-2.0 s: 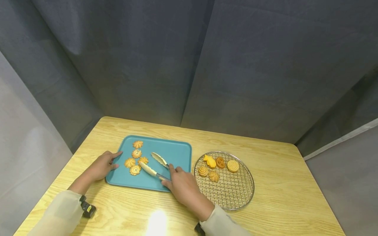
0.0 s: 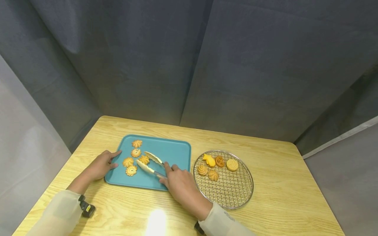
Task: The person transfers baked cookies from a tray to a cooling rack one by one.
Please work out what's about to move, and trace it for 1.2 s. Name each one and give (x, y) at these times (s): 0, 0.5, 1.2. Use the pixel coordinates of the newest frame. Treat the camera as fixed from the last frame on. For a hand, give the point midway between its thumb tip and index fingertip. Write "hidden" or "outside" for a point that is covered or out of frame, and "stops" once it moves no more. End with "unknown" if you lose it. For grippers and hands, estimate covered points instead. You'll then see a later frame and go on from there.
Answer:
metal tongs with cream tips: (158, 168) (162, 171) (168, 173)
golden swirl cookie: (144, 160) (147, 161) (152, 164)
right hand: (169, 169) (172, 171) (178, 174)

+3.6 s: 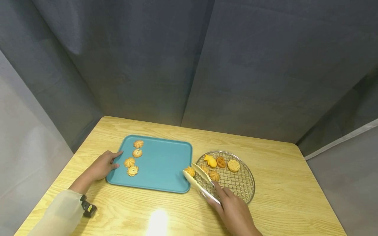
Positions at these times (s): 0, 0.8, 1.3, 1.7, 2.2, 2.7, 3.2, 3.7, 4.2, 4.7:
metal tongs with cream tips: (208, 187) (222, 196) (225, 199) (228, 198) (237, 197) (255, 196) (252, 195) (247, 189) (245, 188) (242, 187)
golden swirl cookie: (190, 172) (203, 180) (206, 182) (209, 181) (218, 178) (235, 179) (235, 180) (230, 174) (227, 173) (226, 175)
right hand: (216, 188) (229, 197) (232, 201) (235, 200) (245, 199) (261, 200) (259, 197) (254, 192) (252, 192) (248, 190)

